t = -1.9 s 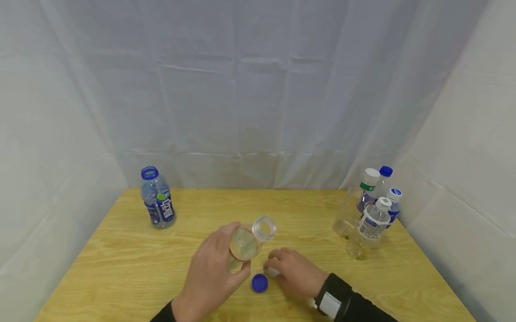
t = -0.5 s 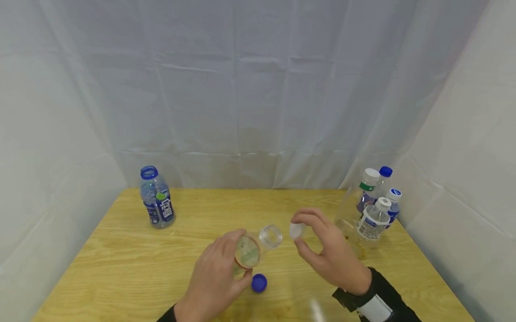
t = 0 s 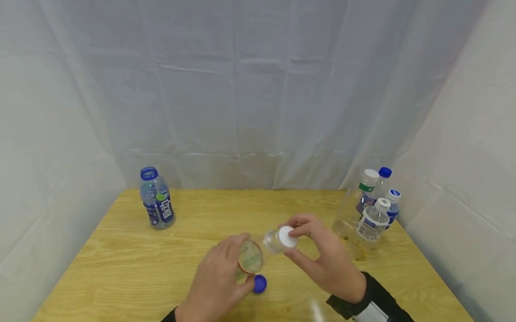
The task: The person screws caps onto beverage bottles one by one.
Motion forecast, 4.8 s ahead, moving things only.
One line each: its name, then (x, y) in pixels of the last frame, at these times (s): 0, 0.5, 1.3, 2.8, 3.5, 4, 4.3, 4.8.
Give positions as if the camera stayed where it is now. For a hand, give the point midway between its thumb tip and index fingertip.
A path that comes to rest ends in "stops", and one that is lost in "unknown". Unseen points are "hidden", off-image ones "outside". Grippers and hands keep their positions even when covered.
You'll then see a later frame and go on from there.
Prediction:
clear bottle with red-edged label: (251, 256) (253, 257) (255, 263) (256, 259) (303, 232) (327, 225) (337, 224) (340, 223)
white bottle cap: (288, 236) (283, 243) (290, 251) (286, 245) (324, 211) (339, 202) (343, 201) (345, 201)
right hand: (279, 240) (272, 242) (276, 249) (272, 242) (308, 210) (325, 199) (331, 198) (334, 199)

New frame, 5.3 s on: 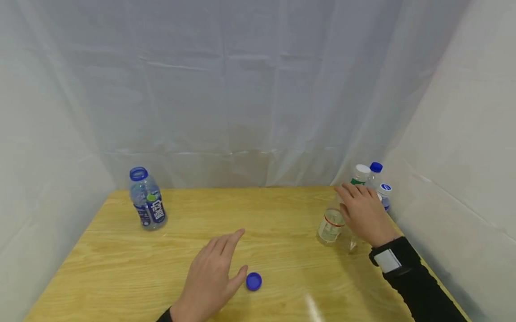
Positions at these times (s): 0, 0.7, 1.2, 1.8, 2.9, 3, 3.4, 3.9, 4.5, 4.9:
left hand: (240, 245) (237, 249) (237, 250) (228, 245) (170, 210) (165, 207) (150, 200) (146, 195) (140, 194) (140, 197)
right hand: (329, 196) (324, 196) (305, 206) (272, 235) (245, 267) (245, 269) (242, 274) (241, 277) (240, 281) (240, 283)

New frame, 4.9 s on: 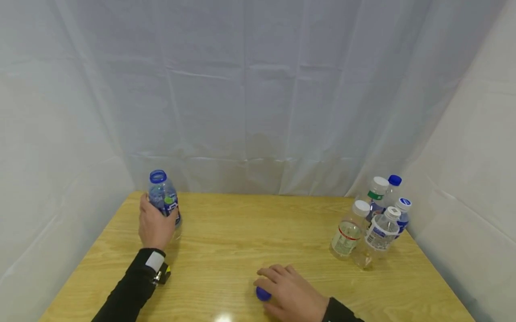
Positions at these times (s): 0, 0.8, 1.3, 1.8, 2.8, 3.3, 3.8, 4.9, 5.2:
blue drink bottle: (164, 202) (177, 202) (187, 206) (192, 207) (207, 220) (217, 227) (223, 236) (235, 248) (237, 250)
blue bottle cap: (264, 292) (264, 296) (265, 298) (266, 298) (268, 300) (268, 300) (268, 300) (274, 282) (280, 270)
left hand: (157, 199) (172, 201) (181, 207) (187, 208) (202, 218) (211, 224) (216, 233) (226, 247) (227, 249)
right hand: (251, 290) (253, 294) (253, 295) (254, 295) (254, 297) (255, 297) (255, 298) (259, 280) (264, 269)

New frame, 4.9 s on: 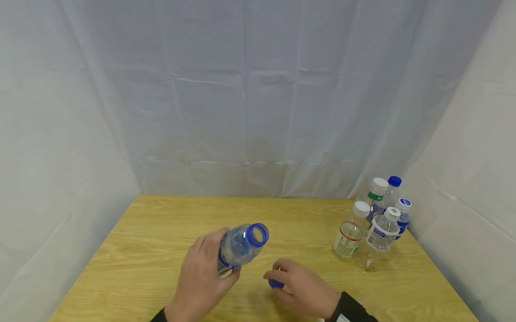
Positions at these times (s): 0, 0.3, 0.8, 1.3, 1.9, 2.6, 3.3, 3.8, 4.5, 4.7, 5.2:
blue drink bottle: (237, 248) (238, 250) (241, 252) (245, 254) (248, 258) (250, 262) (254, 265) (253, 263) (258, 264) (259, 262) (262, 247)
blue bottle cap: (276, 282) (282, 270) (288, 253) (291, 247) (281, 249) (279, 257) (285, 262) (285, 259) (290, 256) (290, 254) (288, 237)
left hand: (228, 247) (230, 249) (232, 252) (234, 253) (238, 256) (241, 259) (244, 261) (244, 260) (249, 261) (249, 259) (253, 244)
right hand: (261, 281) (266, 269) (278, 254) (285, 252) (271, 246) (270, 255) (275, 257) (274, 257) (278, 252) (278, 251) (285, 241)

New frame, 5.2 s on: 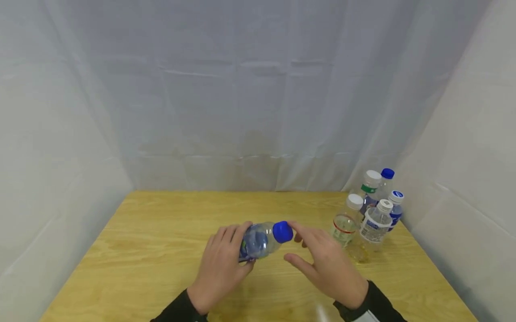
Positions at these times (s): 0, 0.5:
blue drink bottle: (256, 242) (272, 226)
blue bottle cap: (282, 232) (290, 210)
left hand: (247, 240) (263, 225)
right hand: (278, 236) (295, 239)

